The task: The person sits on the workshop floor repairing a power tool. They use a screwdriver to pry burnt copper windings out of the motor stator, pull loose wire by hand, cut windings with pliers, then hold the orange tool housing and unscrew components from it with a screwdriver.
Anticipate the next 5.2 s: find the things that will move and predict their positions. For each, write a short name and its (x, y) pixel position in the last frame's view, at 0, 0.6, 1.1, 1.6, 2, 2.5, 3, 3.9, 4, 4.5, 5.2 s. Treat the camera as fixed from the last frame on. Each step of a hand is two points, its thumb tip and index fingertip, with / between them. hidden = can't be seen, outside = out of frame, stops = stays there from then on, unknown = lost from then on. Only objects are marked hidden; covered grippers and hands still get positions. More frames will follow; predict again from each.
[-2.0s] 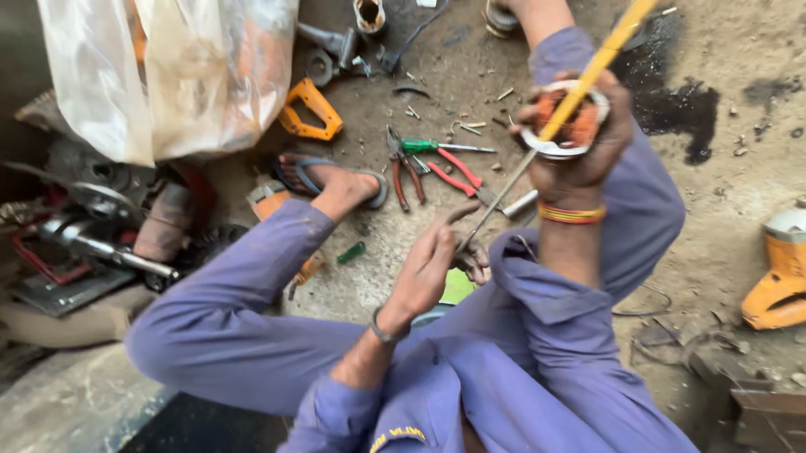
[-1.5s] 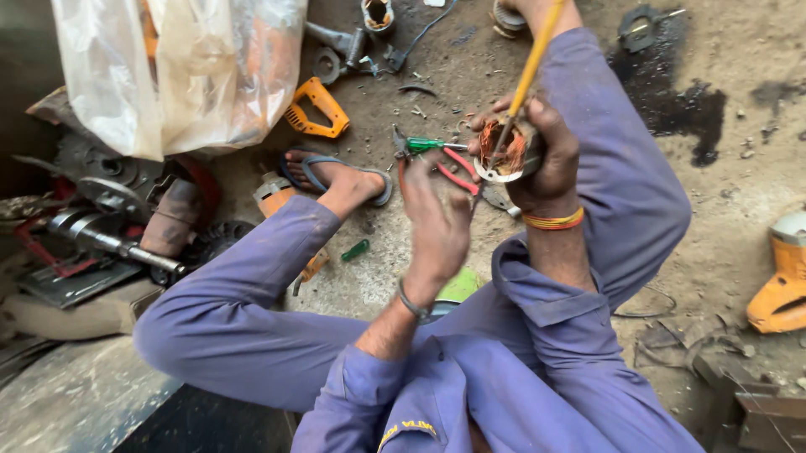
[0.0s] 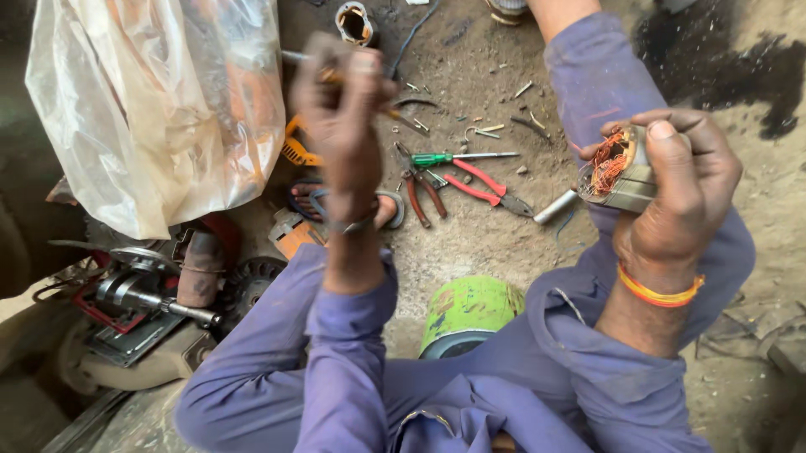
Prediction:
motor stator with copper windings: (623, 167) (656, 198) (659, 195) (517, 157) (452, 139) (452, 139) (452, 139) (452, 139) (452, 139) (452, 139) (444, 143)
yellow-sleeved screwdriver shaft: (355, 91) (407, 66) (411, 115) (415, 168) (497, 170) (621, 158) (622, 168) (466, 180) (497, 183) (528, 188) (433, 203)
green detachable screwdriver handle: hidden hidden hidden hidden hidden (425, 248) (512, 283) (422, 303) (429, 303) (458, 289) (455, 288)
left hand: (367, 79)/(363, 91) (377, 48)/(392, 76) (446, 29)/(441, 67) (414, 158)/(424, 151) (386, 249)/(371, 238) (429, 237)/(422, 225) (508, 278)/(516, 247) (446, 258)/(441, 246) (454, 269)/(448, 248) (488, 264)/(496, 252) (447, 230)/(441, 222)
right hand: (661, 135)/(637, 133) (719, 161)/(687, 156) (734, 136)/(700, 130) (466, 152)/(487, 139) (535, 126)/(502, 146) (739, 74)/(666, 147) (719, 113)/(640, 173) (498, 132)/(471, 177) (568, 101)/(529, 128) (589, 82)/(565, 134) (431, 162)/(451, 106)

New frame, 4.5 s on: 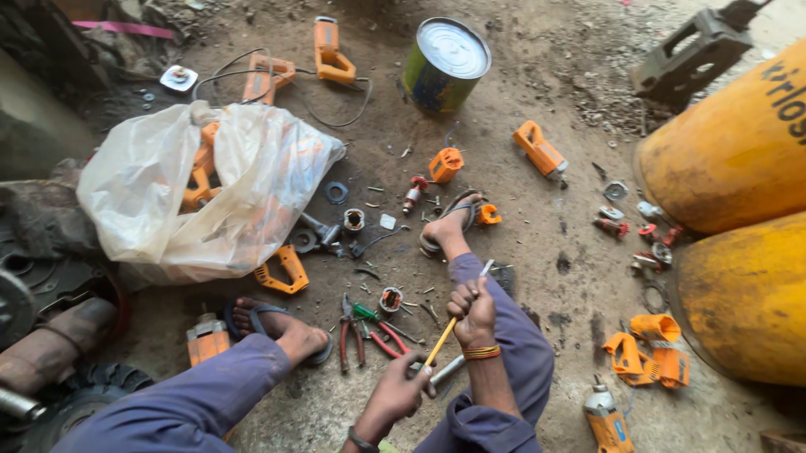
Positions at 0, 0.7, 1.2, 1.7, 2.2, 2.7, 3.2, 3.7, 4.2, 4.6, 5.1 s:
motor stator with copper windings: (392, 299) (392, 300) (399, 299) (412, 330) (430, 314) (431, 313) (437, 321) (431, 346) (420, 354) (441, 335) (436, 337)
yellow-sleeved screwdriver shaft: (455, 321) (351, 358) (354, 346) stops
green detachable screwdriver handle: (417, 370) (366, 430) (384, 408) stops
left hand: (426, 370)/(428, 367) (359, 384)/(352, 378) (367, 321)/(367, 316) (391, 329)/(388, 314) (419, 342)/(424, 323) (423, 338)/(422, 325) (450, 355)/(427, 312) (431, 345)/(421, 317) (415, 335)/(418, 326) (439, 355)/(423, 319) (438, 364)/(429, 340)
right hand: (485, 274)/(476, 292) (378, 311)/(404, 279) (409, 286)/(391, 282) (423, 308)/(396, 310) (447, 302)/(426, 287) (447, 323)/(436, 284) (448, 338)/(431, 299) (452, 318)/(409, 345) (431, 319)/(401, 341) (441, 307)/(418, 320) (468, 313)/(412, 326)

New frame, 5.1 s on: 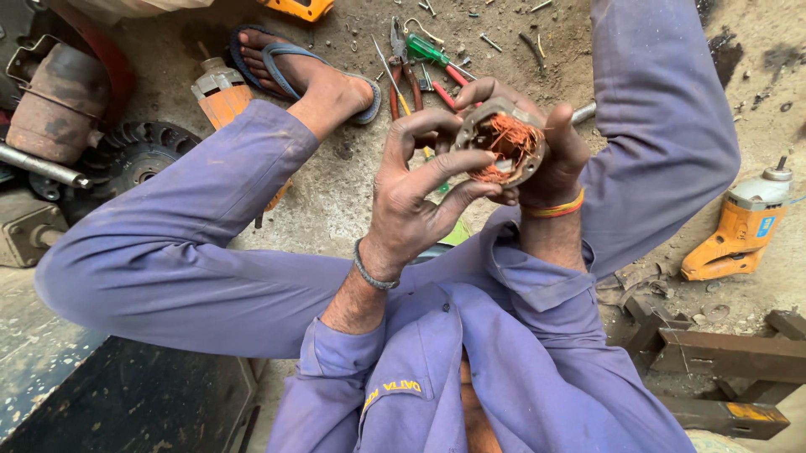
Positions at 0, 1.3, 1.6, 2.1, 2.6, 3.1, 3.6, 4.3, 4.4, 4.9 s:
motor stator with copper windings: (501, 143) (523, 141) (519, 130) (529, 148) (533, 153) (533, 143) (532, 148) (464, 104) (443, 115) (393, 107)
left hand: (495, 191)/(484, 154) (480, 177)/(471, 155) (479, 169)/(469, 143) (484, 174)/(475, 157) (491, 184)/(482, 168) (480, 175)/(475, 163) (478, 177)/(472, 164) (440, 148)/(426, 84) (399, 130)/(425, 86) (370, 124)/(373, 87)
right hand: (582, 106)/(465, 110) (614, 83)/(493, 123) (619, 67)/(478, 95) (624, 79)/(489, 120) (621, 79)/(491, 133) (619, 70)/(491, 123) (621, 77)/(494, 127) (481, 168)/(504, 54) (474, 172)/(493, 71) (433, 134)/(444, 110)

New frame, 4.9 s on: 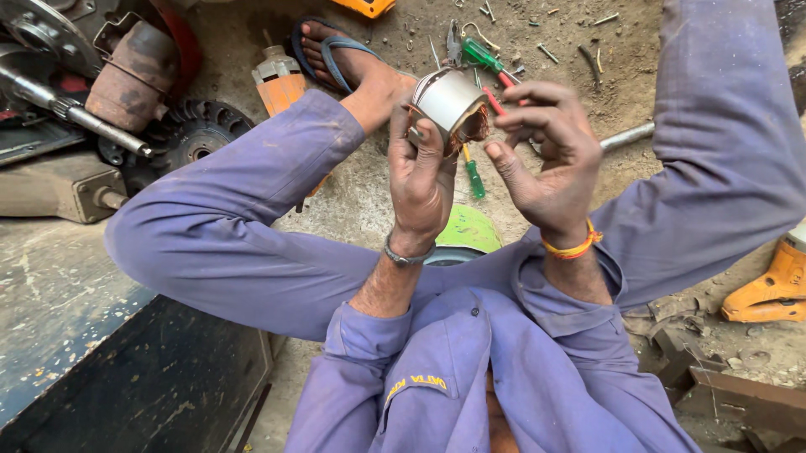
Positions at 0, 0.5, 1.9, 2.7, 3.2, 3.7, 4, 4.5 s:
motor stator with copper windings: (450, 111) (462, 111) (428, 115) (430, 97) (483, 106) (603, 92) (748, 77) (750, 107)
brown-handled cutting pliers: (455, 60) (455, 60) (455, 60) (455, 60) (455, 60) (455, 60) (469, 72) (519, 70)
left hand: (426, 125)/(431, 89) (424, 107)/(445, 91) (434, 81)/(430, 79) (410, 74)/(424, 85) (472, 68)/(485, 91) (413, 62)/(414, 71) (487, 91)/(470, 80) (467, 98)/(464, 104)
right hand: (486, 141)/(501, 118) (503, 126)/(507, 122) (443, 176)/(464, 152) (431, 159)/(449, 155) (520, 107)/(510, 105) (681, 25)/(607, 42) outside/(737, 37) outside/(772, 62)

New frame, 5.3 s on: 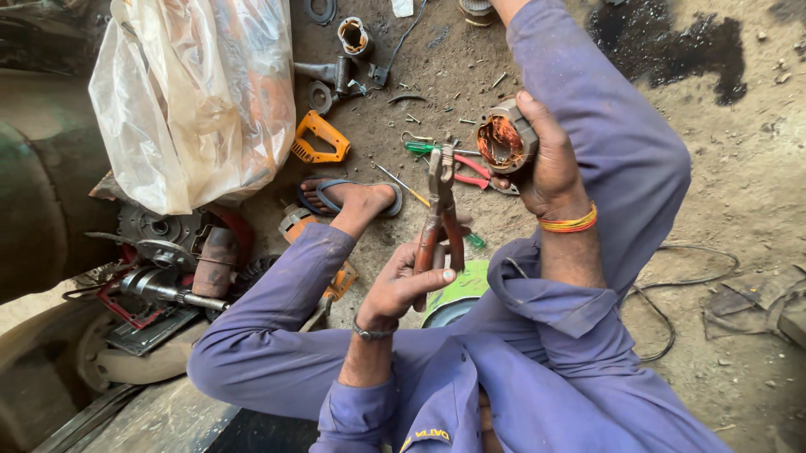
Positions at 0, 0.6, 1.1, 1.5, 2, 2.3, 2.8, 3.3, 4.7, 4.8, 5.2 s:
motor stator with copper windings: (508, 137) (604, 102) (571, 112) (553, 118) (522, 132) (520, 135) (477, 146) (466, 108) (469, 154) (469, 156) (474, 151)
brown-handled cutting pliers: (441, 208) (424, 188) (402, 164) stops
red-handled combination pliers: (481, 177) (481, 177) (473, 185) (471, 223) (448, 212) (457, 197) (457, 189) (454, 235) (429, 227) (421, 228) (435, 250)
left hand: (451, 280)/(463, 234) (446, 202)/(425, 199) (470, 179)/(470, 160) (460, 263)/(472, 249) (424, 278)/(451, 219) (426, 266)/(460, 204) (458, 237)/(461, 218) (454, 217)/(445, 195) (436, 263)/(423, 205) (429, 262)/(415, 227) (437, 295)/(443, 261)
right hand: (527, 95)/(501, 118) (662, 70)/(573, 92) (619, 73)/(562, 87) (594, 80)/(554, 95) (547, 95)/(514, 122) (529, 106)/(508, 132) (480, 115)/(465, 137) (477, 64)/(468, 66) (472, 119)/(447, 137) (475, 120)/(449, 138) (488, 109)/(457, 121)

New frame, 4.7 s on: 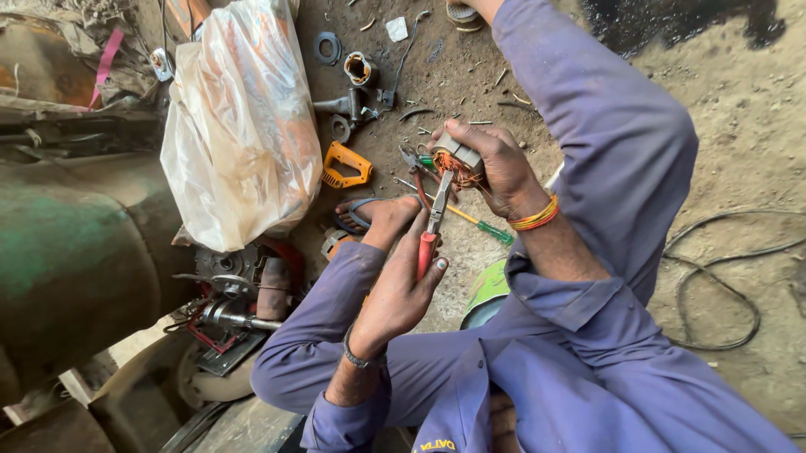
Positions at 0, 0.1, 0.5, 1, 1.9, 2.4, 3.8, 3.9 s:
motor stator with copper windings: (460, 156) (458, 158) (464, 153) (463, 156) (471, 145) (453, 179) (429, 160) (386, 53)
red-handled combination pliers: (432, 230) (428, 232) (440, 251) (441, 231) (450, 226) (473, 245) (440, 194) (440, 194)
left hand: (446, 263)/(426, 210) (441, 263)/(426, 232) (449, 293)/(453, 260) (438, 284)/(459, 249) (463, 256)/(455, 244) (494, 273)/(495, 274) (411, 136)/(429, 135) (375, 82)/(396, 76)
right hand: (455, 124)/(437, 145) (457, 125)/(438, 146) (468, 112)/(444, 129) (462, 116)/(439, 136) (457, 134)/(446, 132) (460, 133)/(420, 170) (475, 124)/(475, 110) (475, 127)/(474, 113)

